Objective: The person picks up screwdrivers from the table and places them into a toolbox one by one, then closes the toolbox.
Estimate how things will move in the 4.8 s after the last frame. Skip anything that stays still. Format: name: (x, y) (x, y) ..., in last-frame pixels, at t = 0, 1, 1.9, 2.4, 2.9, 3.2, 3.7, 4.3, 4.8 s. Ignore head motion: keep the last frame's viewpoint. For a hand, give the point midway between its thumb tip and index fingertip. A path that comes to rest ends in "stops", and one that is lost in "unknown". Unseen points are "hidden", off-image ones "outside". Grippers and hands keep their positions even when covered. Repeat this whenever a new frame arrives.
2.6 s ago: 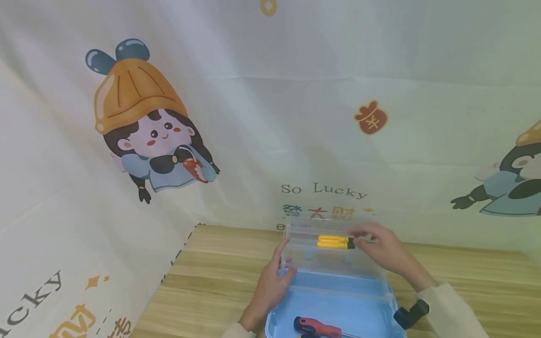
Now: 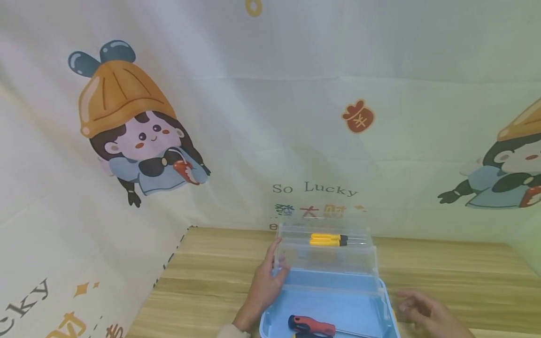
small yellow-handled screwdriver: hidden hidden hidden (398, 321) (402, 322) (402, 324) (402, 323) (402, 316) (405, 312)
right hand: (383, 293) (378, 301) (374, 303) (377, 305) (380, 301) (381, 300) (382, 300) (384, 297) (385, 294)

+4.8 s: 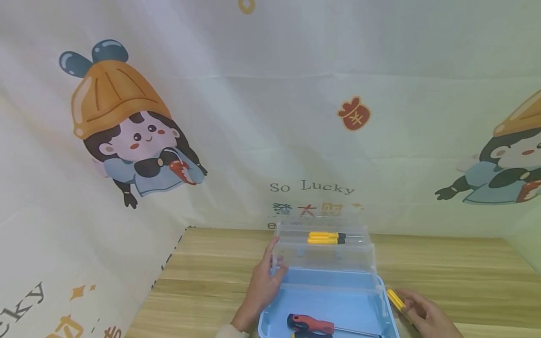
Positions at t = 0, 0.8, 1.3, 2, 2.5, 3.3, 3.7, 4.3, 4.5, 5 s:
small yellow-handled screwdriver: (403, 309) (404, 306) (407, 301) (414, 285) (413, 277) (410, 271) (406, 266) (401, 263) (400, 261) (394, 258)
right hand: (383, 291) (382, 290) (384, 286) (390, 271) (389, 263) (387, 257) (382, 252) (377, 249) (375, 247) (370, 244)

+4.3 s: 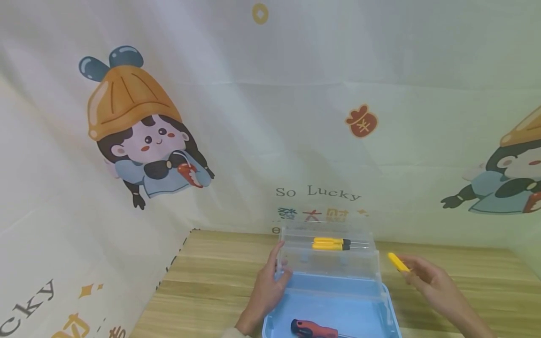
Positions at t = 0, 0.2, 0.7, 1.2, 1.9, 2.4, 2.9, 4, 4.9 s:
small yellow-handled screwdriver: (407, 270) (405, 268) (399, 264) (395, 262) (389, 254) (386, 249) (377, 246) (361, 242) (353, 238)
right hand: (382, 256) (380, 253) (375, 250) (371, 248) (366, 242) (362, 237) (354, 234) (339, 232) (331, 228)

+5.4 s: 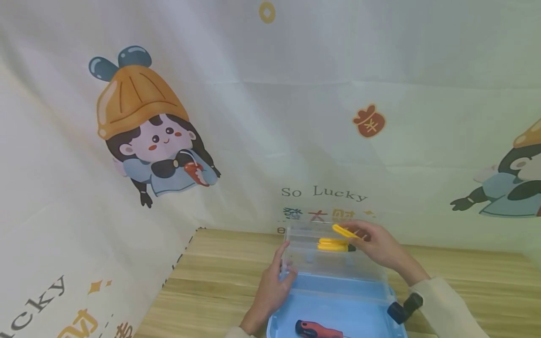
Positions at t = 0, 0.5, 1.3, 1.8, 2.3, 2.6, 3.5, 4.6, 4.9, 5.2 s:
small yellow-handled screwdriver: (353, 236) (350, 235) (345, 234) (343, 234) (342, 235) (341, 237) (341, 238) (347, 239) stops
left hand: (285, 247) (285, 247) (285, 247) (284, 247) (285, 247) (285, 247) (285, 247) (280, 240) (270, 232) (268, 230)
right hand: (332, 228) (327, 228) (323, 228) (322, 229) (323, 230) (324, 230) (325, 229) (369, 227) (372, 234) (370, 236)

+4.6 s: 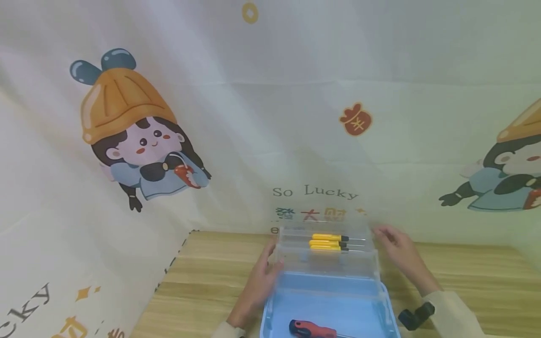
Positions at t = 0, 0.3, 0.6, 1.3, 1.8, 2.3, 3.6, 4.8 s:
blue toolbox with clear lid: (328, 287) (328, 287) (328, 287) (328, 287) (328, 288) (328, 286) (329, 281) (331, 275)
left hand: (273, 241) (262, 233) (261, 230) (262, 226) (262, 227) (260, 225) (256, 218) (253, 216)
right hand: (360, 225) (364, 232) (362, 233) (360, 232) (360, 231) (364, 228) (371, 220) (381, 220)

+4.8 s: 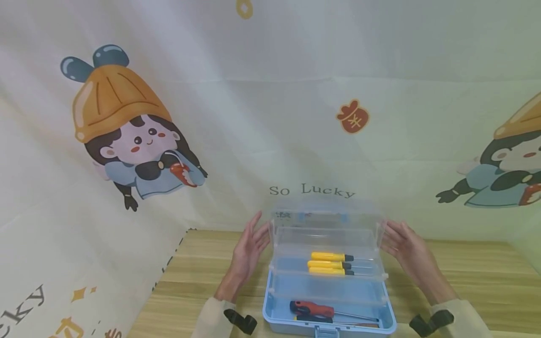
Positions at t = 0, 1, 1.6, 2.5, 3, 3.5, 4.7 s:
blue toolbox with clear lid: (328, 273) (329, 277) (329, 282) (329, 286) (329, 289) stops
left hand: (250, 215) (256, 226) (259, 232) (260, 253) (260, 264) (262, 273) (276, 268)
right hand: (378, 218) (376, 227) (375, 234) (376, 260) (375, 276) (375, 287) (357, 276)

